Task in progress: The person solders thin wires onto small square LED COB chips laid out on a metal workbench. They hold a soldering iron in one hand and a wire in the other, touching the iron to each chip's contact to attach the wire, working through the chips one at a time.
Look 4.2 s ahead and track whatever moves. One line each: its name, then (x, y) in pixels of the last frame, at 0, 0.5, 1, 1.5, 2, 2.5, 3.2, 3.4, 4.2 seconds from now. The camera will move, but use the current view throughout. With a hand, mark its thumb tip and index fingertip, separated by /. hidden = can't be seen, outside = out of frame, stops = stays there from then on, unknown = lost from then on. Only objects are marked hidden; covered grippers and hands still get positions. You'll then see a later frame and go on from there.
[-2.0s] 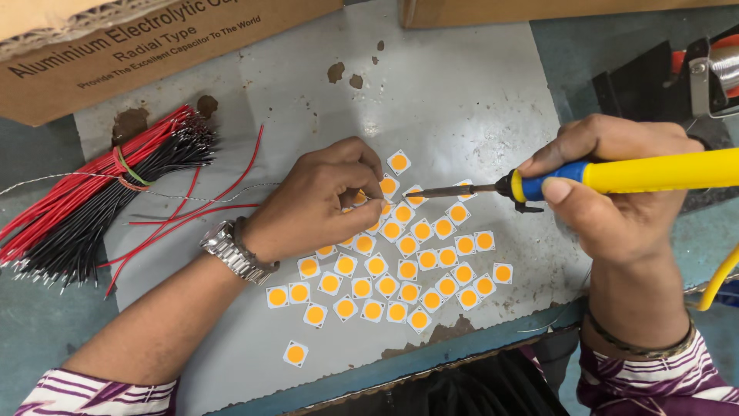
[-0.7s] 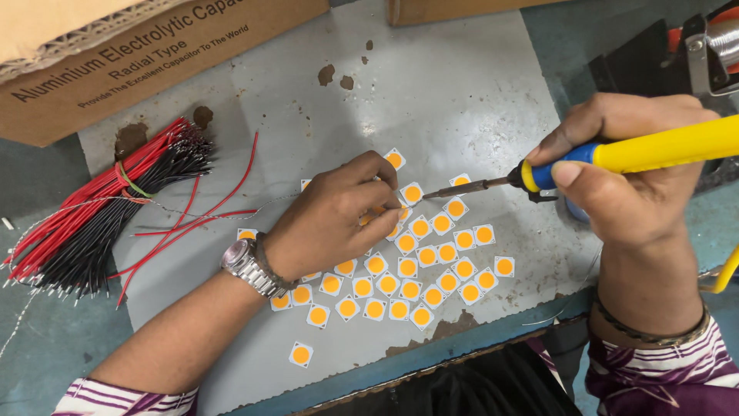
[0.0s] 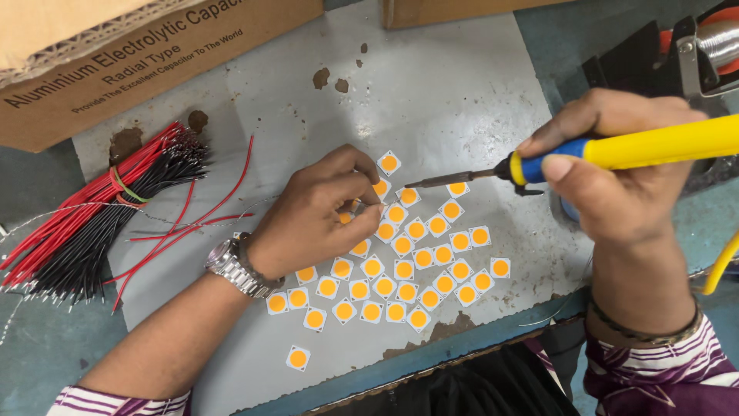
yellow and blue soldering iron: (572, 157) (554, 164) (552, 164) (587, 157) (569, 159) (593, 148) (549, 150) (543, 154) (547, 148)
twisted silver solder wire: (141, 210) (140, 209) (142, 211) (142, 211) (142, 214) (121, 217) (128, 219) (128, 220) (109, 218)
left hand: (375, 211)/(369, 206) (374, 208)/(368, 204) (374, 207)/(368, 203) (387, 221)/(381, 216) (394, 219)/(387, 217) (367, 208)/(361, 203) (368, 216)/(359, 215) (368, 216)/(361, 214) (350, 208)/(343, 206)
right hand: (555, 157)/(546, 142) (528, 163)/(521, 153) (527, 163)/(521, 153) (574, 164)/(566, 148) (554, 164)/(550, 150) (580, 153)/(568, 144) (533, 159)/(524, 149) (526, 161)/(518, 144) (532, 151)/(525, 139)

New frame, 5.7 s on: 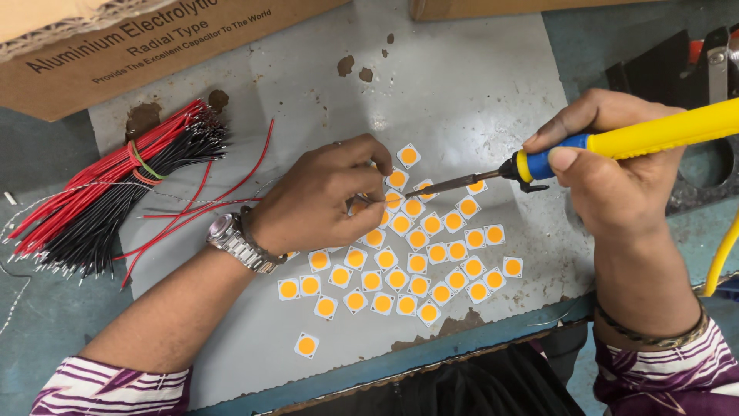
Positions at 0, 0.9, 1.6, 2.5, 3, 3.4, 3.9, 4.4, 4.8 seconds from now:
yellow and blue soldering iron: (575, 151) (571, 151) (564, 149) (573, 233) (580, 242) (706, 152) (683, 215) (589, 218) (589, 216)
twisted silver solder wire: (144, 187) (147, 187) (131, 192) (127, 322) (150, 299) (156, 232) (175, 217) (178, 212) (184, 214)
left hand: (377, 206)/(368, 204) (377, 203)/(367, 199) (370, 170)/(364, 160) (352, 246)/(342, 248) (350, 232)/(337, 237) (377, 227)/(369, 222) (374, 230)/(363, 230) (370, 224)/(362, 225) (371, 224)/(363, 225)
right hand: (559, 156)/(549, 149) (555, 152)/(546, 145) (545, 154)/(537, 141) (573, 243)/(560, 199) (579, 249)/(572, 211) (724, 163)/(684, 142) (719, 227)/(686, 192) (577, 220)/(578, 194) (579, 218)/(579, 194)

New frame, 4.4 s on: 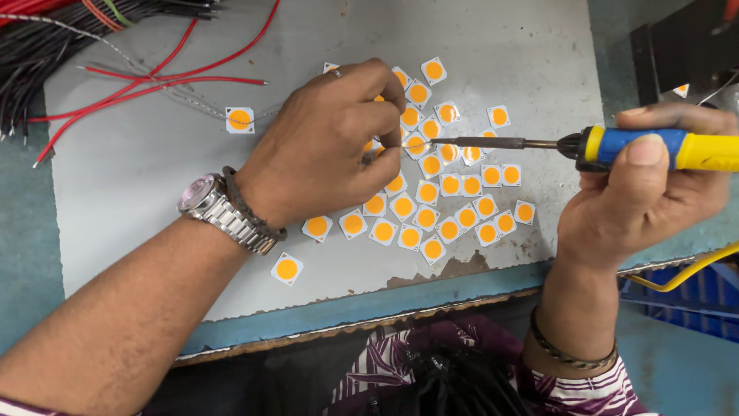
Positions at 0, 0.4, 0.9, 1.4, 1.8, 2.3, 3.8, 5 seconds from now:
yellow and blue soldering iron: (652, 149) (648, 150) (659, 165) (640, 162) (637, 164) (636, 165) (665, 176) (654, 179)
twisted silver solder wire: (139, 65) (147, 71) (146, 72) (141, 69) (141, 71) (146, 72) (151, 73) (153, 78)
left hand: (388, 144)/(378, 145) (388, 145)/(379, 145) (390, 143)/(377, 140) (389, 150)/(382, 145) (386, 148)/(381, 146) (389, 147)/(384, 145) (405, 155)/(395, 152) (411, 173)/(401, 169)
right hand: (650, 142)/(632, 131) (646, 145)/(630, 133) (649, 170)/(644, 149) (634, 167)/(620, 148) (628, 168)/(614, 149) (633, 168)/(615, 149) (660, 173)/(643, 157) (657, 180)/(650, 157)

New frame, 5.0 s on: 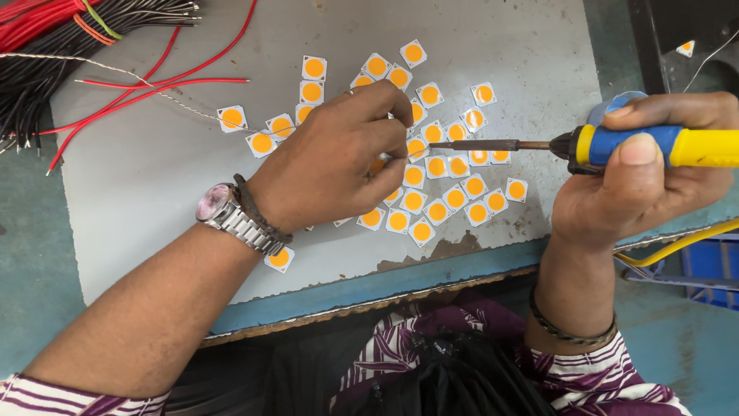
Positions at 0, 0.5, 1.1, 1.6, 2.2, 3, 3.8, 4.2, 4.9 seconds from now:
yellow and blue soldering iron: (647, 146) (684, 170) (667, 169) (716, 211) (652, 194) (684, 193) (695, 214) (681, 211) (695, 228)
twisted silver solder wire: (144, 81) (147, 92) (147, 83) (144, 89) (133, 76) (136, 74) (158, 112) stops
left hand: (399, 158)/(388, 155) (420, 178)/(406, 174) (417, 176)/(406, 172) (431, 178)/(423, 169) (390, 132)/(385, 126) (400, 151)/(396, 146) (427, 195)/(422, 186) stops
right hand: (648, 145)/(643, 124) (675, 165)/(668, 148) (661, 162)/(652, 140) (716, 208)/(707, 183) (638, 192)/(628, 178) (679, 190)/(662, 173) (683, 204)/(669, 187) (675, 206)/(662, 192) (675, 225)/(663, 208)

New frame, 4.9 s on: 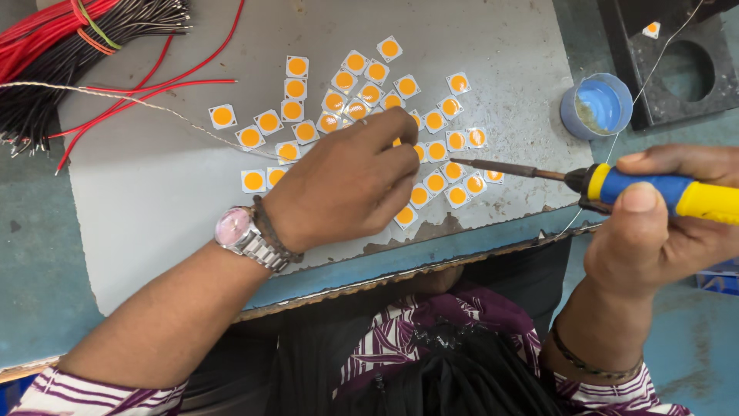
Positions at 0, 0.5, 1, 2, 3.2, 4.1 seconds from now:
yellow and blue soldering iron: (658, 191) (640, 189) (648, 178) (621, 170) (596, 137) (570, 136)
twisted silver solder wire: (156, 107) (154, 109) (150, 68) (149, 81) (149, 69) (147, 60)
left hand: (408, 177)/(404, 168) (411, 185)/(405, 175) (373, 164)/(371, 157) (394, 163)/(390, 158) (376, 147)/(375, 142) (364, 151)/(365, 147)
right hand: (637, 187)/(631, 176) (619, 190)/(618, 180) (637, 184)/(631, 167) (609, 164)/(606, 153) (579, 140)/(582, 128) (544, 133)/(551, 124)

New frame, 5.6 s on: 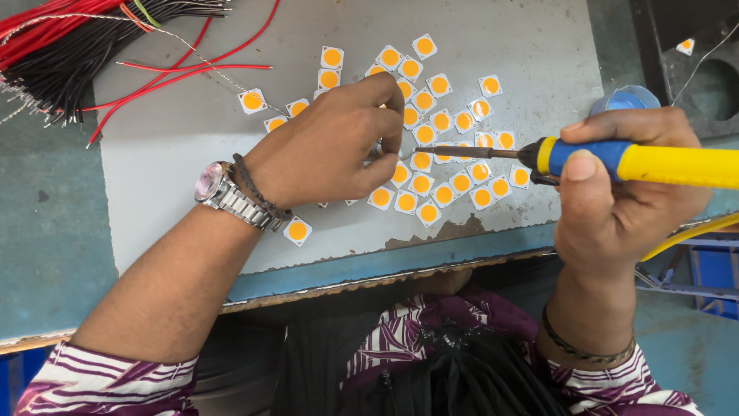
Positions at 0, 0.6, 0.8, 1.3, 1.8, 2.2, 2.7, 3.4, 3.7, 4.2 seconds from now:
yellow and blue soldering iron: (603, 158) (640, 160) (639, 172) (594, 161) (643, 198) (581, 215) (575, 211) (595, 195) (581, 197) (650, 206)
left hand: (384, 157)/(382, 152) (392, 151)/(389, 145) (398, 167)/(395, 163) (387, 173)/(388, 165) (389, 181)/(387, 169) (333, 163)/(325, 153) (327, 172)/(322, 167) (310, 197)/(309, 191) (340, 179)/(336, 171) (389, 171)/(383, 168)
right hand: (579, 157)/(584, 147) (617, 159)/(607, 153) (618, 175)/(609, 162) (565, 155)/(574, 146) (627, 188)/(638, 170) (564, 210)/(573, 187) (556, 207)/(565, 181) (580, 191)/(571, 172) (573, 198)/(567, 176) (639, 204)/(641, 182)

